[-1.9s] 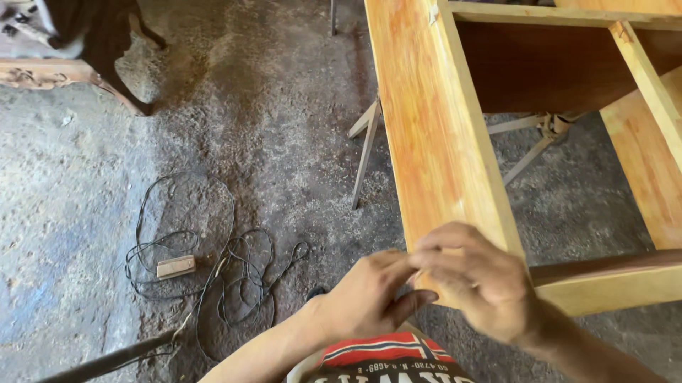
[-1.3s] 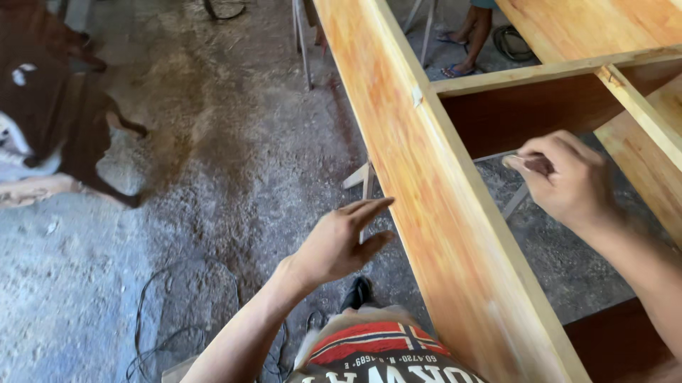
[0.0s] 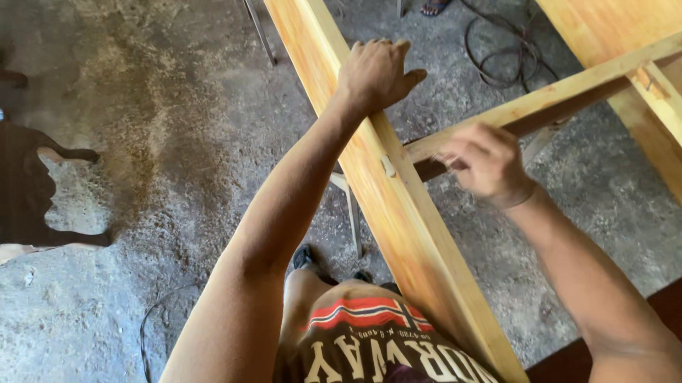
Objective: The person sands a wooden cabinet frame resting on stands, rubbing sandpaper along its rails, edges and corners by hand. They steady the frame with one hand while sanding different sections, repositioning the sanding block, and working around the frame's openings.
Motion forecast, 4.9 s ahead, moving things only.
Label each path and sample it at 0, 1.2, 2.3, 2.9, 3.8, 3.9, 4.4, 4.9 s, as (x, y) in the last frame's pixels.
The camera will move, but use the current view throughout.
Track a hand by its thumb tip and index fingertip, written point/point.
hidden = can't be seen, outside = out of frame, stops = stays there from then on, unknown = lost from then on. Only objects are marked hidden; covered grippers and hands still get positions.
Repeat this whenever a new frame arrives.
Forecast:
folded piece of sandpaper: (448, 161) (537, 111) (549, 103) (576, 109) (556, 115) (537, 119) (487, 133) (440, 155)
left hand: (423, 74)/(400, 55) (412, 87)/(393, 75) (426, 99)/(404, 83) (423, 99)/(404, 87) (422, 98)/(402, 89) (424, 96)/(402, 90) (426, 100)/(409, 90) (431, 97)/(414, 88)
right hand: (434, 157)/(436, 154) (550, 112)/(550, 86) (528, 106)/(523, 107) (555, 102)/(540, 115) (510, 129)/(510, 123) (500, 132)/(501, 111) (459, 151)/(447, 136) (432, 174)/(421, 159)

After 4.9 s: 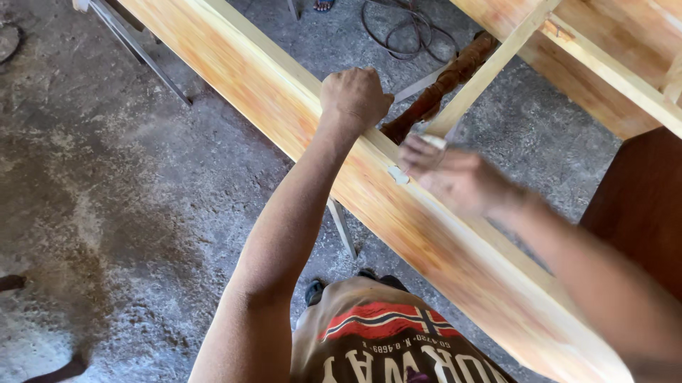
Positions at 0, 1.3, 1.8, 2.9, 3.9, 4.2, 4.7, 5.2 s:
folded piece of sandpaper: (427, 147) (517, 41) (504, 56) (485, 102) (497, 228) (440, 109) (453, 99) (453, 126)
left hand: (391, 96)/(370, 92) (383, 102)/(355, 98) (374, 107)/(345, 108) (383, 92)/(363, 87) (489, 233)/(524, 207) (415, 161)/(446, 158) (434, 122)/(459, 128) (453, 138)/(466, 140)
right hand: (427, 166)/(412, 156) (497, 61)/(490, 51) (494, 67)/(484, 54) (479, 107)/(469, 102) (504, 229)/(495, 224) (563, 223)/(569, 234) (579, 239)/(587, 246) (570, 247)/(578, 256)

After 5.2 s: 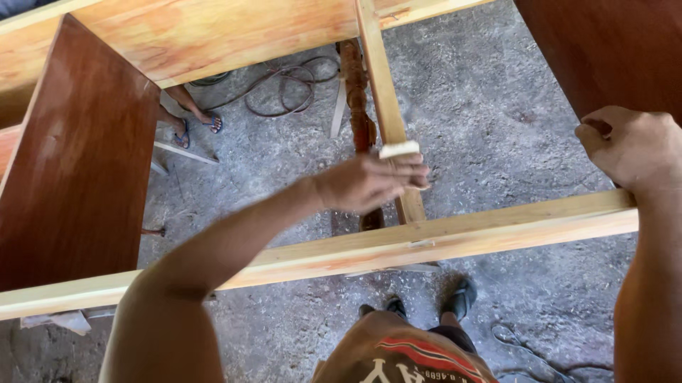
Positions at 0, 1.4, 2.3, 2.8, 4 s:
folded piece of sandpaper: (402, 157) (377, 39) (381, 95) (419, 191) (412, 176)
left hand: (411, 163)/(423, 158) (400, 77)/(388, 82) (393, 139)/(411, 128) (405, 213)/(423, 203) (404, 194)/(425, 187)
right hand: (579, 125)/(593, 122) (593, 119)/(601, 116) (591, 114)/(596, 118) (600, 119)/(598, 117) (590, 115)/(601, 110)

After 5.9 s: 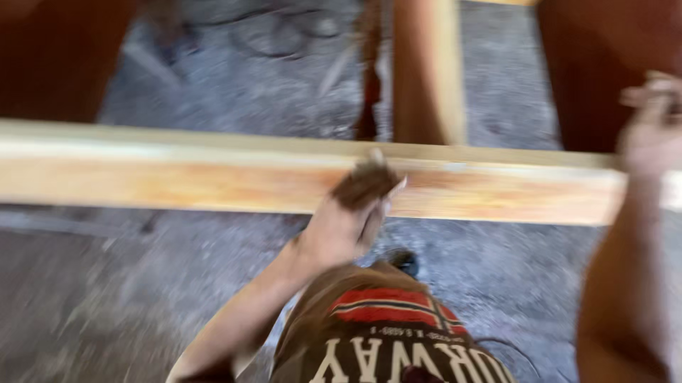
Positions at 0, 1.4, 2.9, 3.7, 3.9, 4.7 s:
folded piece of sandpaper: (375, 165) outside outside (672, 11) (665, 14) (609, 42)
left hand: (370, 198)/(383, 175) (508, 201)/(519, 182) (670, 127)/(632, 106) (681, 137)/(646, 138) (665, 114)/(643, 112) (616, 49)/(573, 97)
right hand: (639, 98)/(633, 91) outside outside (663, 21)/(654, 19) (658, 29)/(649, 22) (616, 37)/(604, 38)

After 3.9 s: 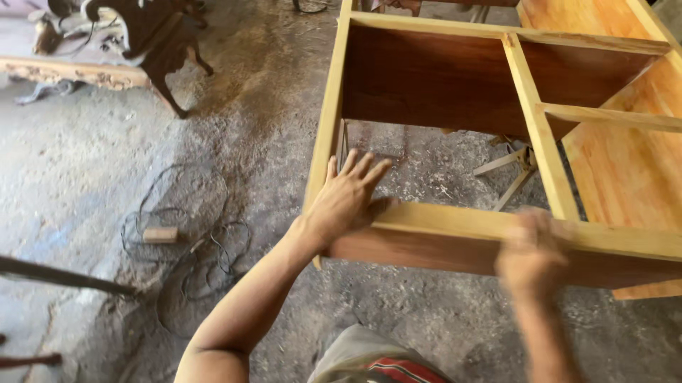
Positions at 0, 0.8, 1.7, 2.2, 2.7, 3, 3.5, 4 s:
folded piece of sandpaper: (533, 234) (500, 216) hidden hidden hidden (571, 242) (631, 244) hidden
left hand: (394, 201)/(387, 157) (466, 170)/(420, 163) (453, 162)/(408, 169) (455, 161)/(414, 169) (453, 163)/(416, 169) (452, 172)/(413, 176) (446, 178)/(404, 181) (447, 174)/(404, 183)
right hand: (510, 226)/(514, 212) (510, 226)/(507, 217) (645, 233)/(637, 229) (661, 232)/(659, 223) (644, 229)/(642, 221) (579, 246)/(577, 232) (626, 240)/(623, 224) outside

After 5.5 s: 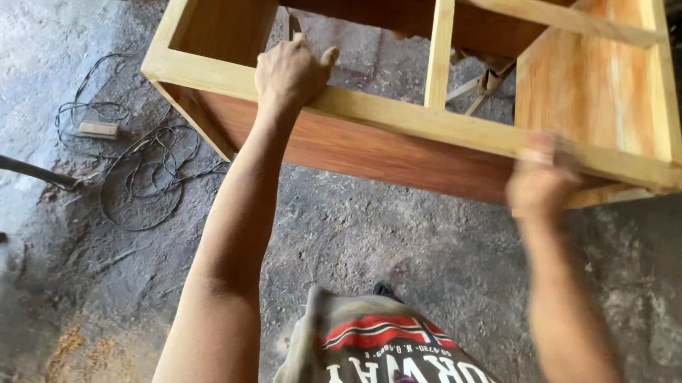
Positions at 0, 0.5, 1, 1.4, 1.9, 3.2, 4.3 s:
folded piece of sandpaper: (540, 155) (405, 123) (346, 106) (419, 134) (443, 127) (436, 35) (443, 108)
left hand: (334, 49)/(302, 52) (336, 46)/(305, 56) (340, 50)/(310, 59) (339, 51)/(311, 66) (343, 51)/(316, 59) (309, 51)/(272, 63) (319, 50)/(291, 59)
right hand: (516, 143)/(520, 131) (409, 127)/(403, 116) (368, 121)/(360, 108) (425, 136)/(428, 124) (425, 112)/(421, 98) (433, 19)/(430, 24) (440, 98)/(431, 87)

